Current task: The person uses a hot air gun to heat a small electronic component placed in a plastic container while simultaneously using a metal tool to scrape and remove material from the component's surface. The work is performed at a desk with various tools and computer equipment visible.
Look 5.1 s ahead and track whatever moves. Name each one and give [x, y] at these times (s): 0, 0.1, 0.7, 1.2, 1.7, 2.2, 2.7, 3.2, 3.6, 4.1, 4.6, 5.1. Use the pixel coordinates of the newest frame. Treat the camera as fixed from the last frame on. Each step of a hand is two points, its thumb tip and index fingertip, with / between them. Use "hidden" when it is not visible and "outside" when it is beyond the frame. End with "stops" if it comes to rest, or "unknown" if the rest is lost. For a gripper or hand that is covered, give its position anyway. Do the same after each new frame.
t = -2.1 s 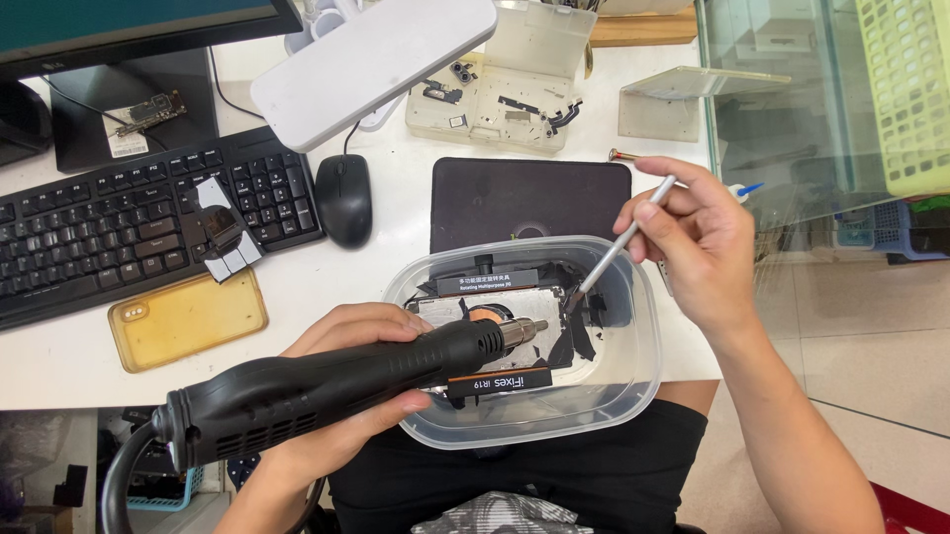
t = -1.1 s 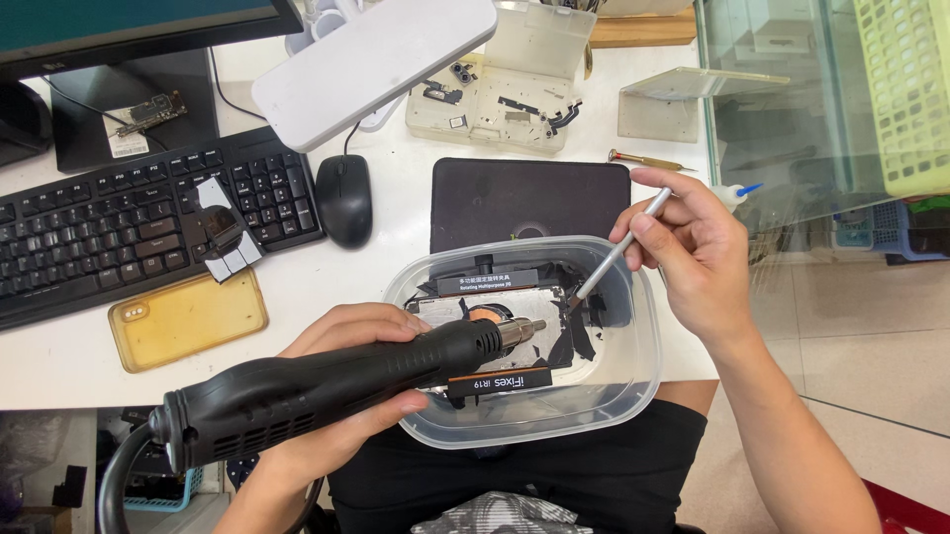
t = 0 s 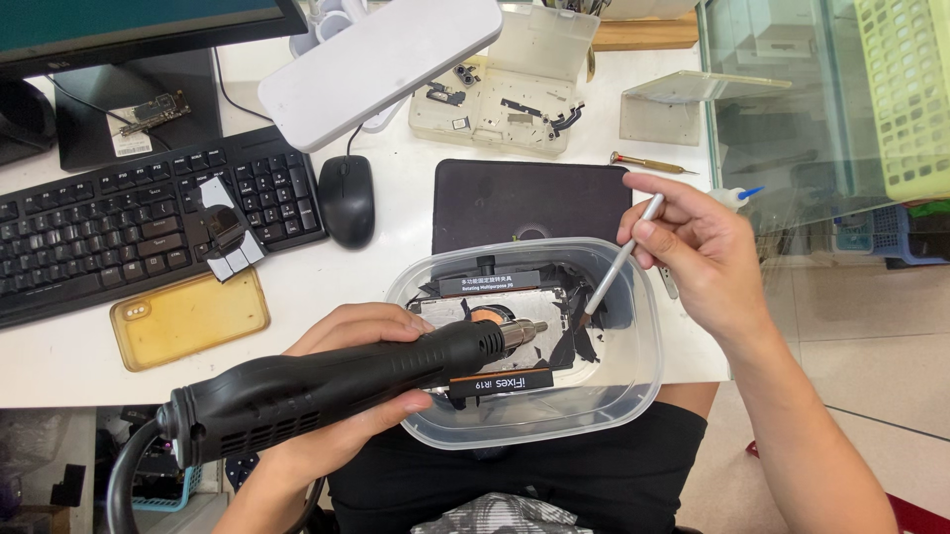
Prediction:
silver metal scraper knife: [622, 258] [617, 248] [572, 246] [570, 245] [563, 248] [576, 262] [576, 258] [599, 258] [605, 267] [605, 301] [641, 342] [646, 380]
right hand: [635, 226]/[622, 180] [633, 220]/[621, 171] [570, 209]/[545, 170] [568, 208]/[541, 169] [557, 212]/[530, 170] [576, 220]/[551, 175] [585, 220]/[563, 175] [615, 223]/[600, 179] [621, 234]/[608, 192] [630, 276]/[622, 232] [685, 333]/[674, 315] [700, 375]/[694, 358]

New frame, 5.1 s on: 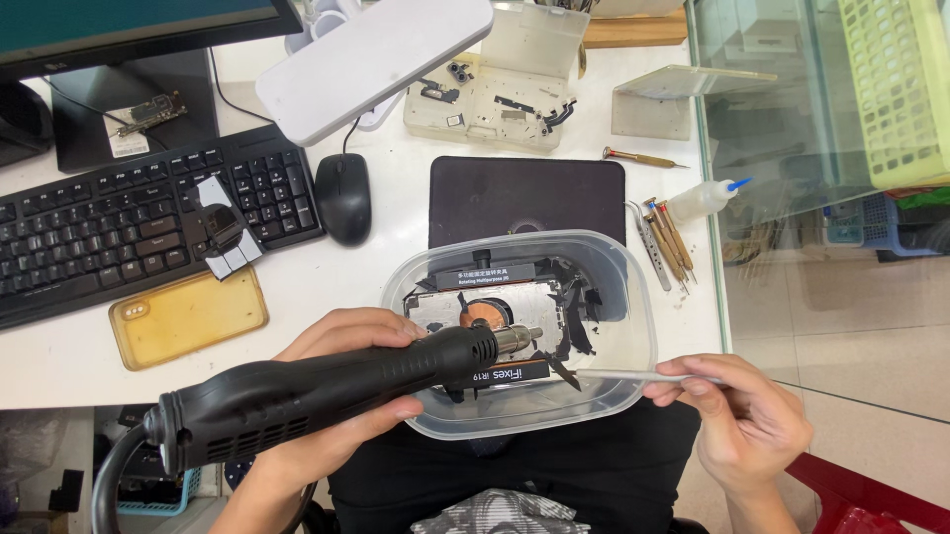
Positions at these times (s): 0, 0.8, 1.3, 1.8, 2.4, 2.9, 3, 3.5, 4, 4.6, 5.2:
silver metal scraper knife: [644, 377] [645, 348] [639, 333] [627, 305] [626, 317] [637, 338] [639, 339] [640, 340] [642, 341] [636, 339] [631, 346]
right hand: [698, 371]/[692, 354] [696, 343]/[690, 321] [680, 324]/[671, 299] [649, 287]/[634, 269] [658, 309]/[646, 298] [686, 337]/[662, 326] [694, 339]/[665, 326] [687, 336]/[666, 324] [685, 337]/[665, 325] [674, 340]/[657, 327] [665, 351]/[657, 339]

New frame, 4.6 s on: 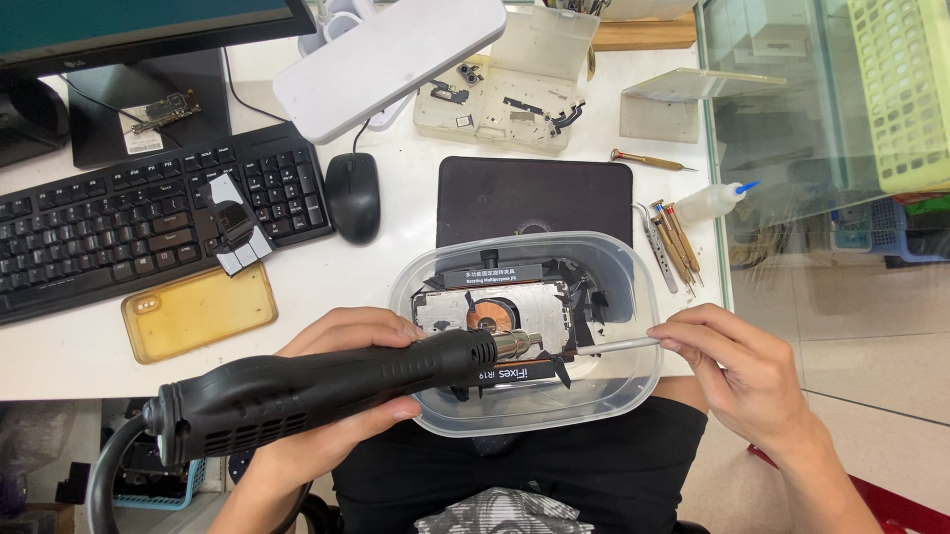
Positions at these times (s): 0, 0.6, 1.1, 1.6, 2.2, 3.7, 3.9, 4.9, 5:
silver metal scraper knife: [637, 343] [632, 350] [627, 348] [630, 345] [621, 331] [626, 361] stops
right hand: [675, 344]/[658, 331] [667, 355]/[658, 343] [664, 353]/[650, 342] [666, 338]/[655, 329] [653, 330]/[640, 318] [673, 368]/[648, 355] [677, 362]/[647, 352] [673, 365]/[642, 361] [667, 361]/[640, 361]

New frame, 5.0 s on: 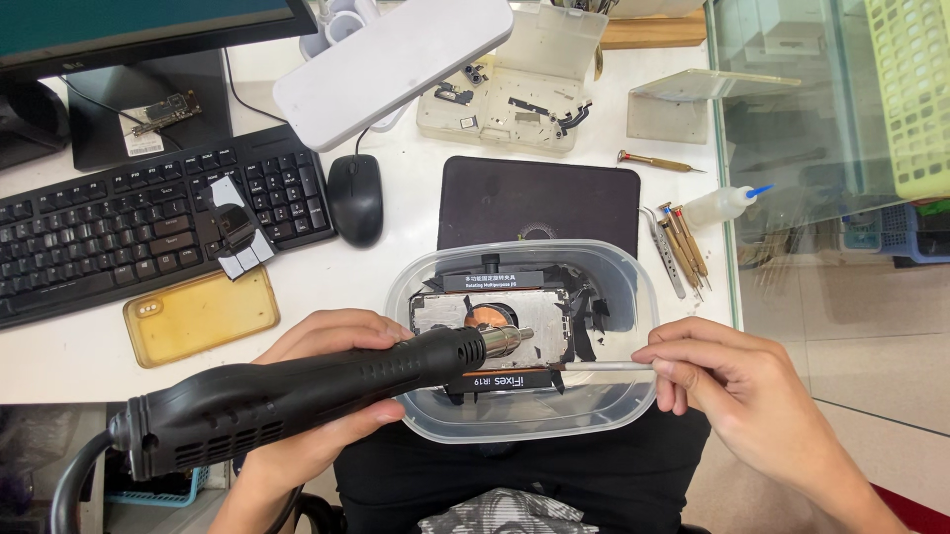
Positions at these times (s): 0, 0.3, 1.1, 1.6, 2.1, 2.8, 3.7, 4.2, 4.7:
black hot air gun: [309, 387] [310, 386] [308, 388] [308, 390] [307, 390] [297, 389] stops
silver metal scraper knife: [623, 366] [621, 364] [653, 379] [658, 376] [663, 408] [686, 461] [713, 436] [694, 408] [820, 457]
right hand: [666, 366]/[639, 365] [664, 360]/[636, 361] [697, 390]/[660, 372] [711, 396]/[680, 375] [703, 469]/[691, 426] [718, 519]/[719, 499] [661, 431]/[693, 387] [656, 397]/[650, 372] [754, 426]/[733, 392]

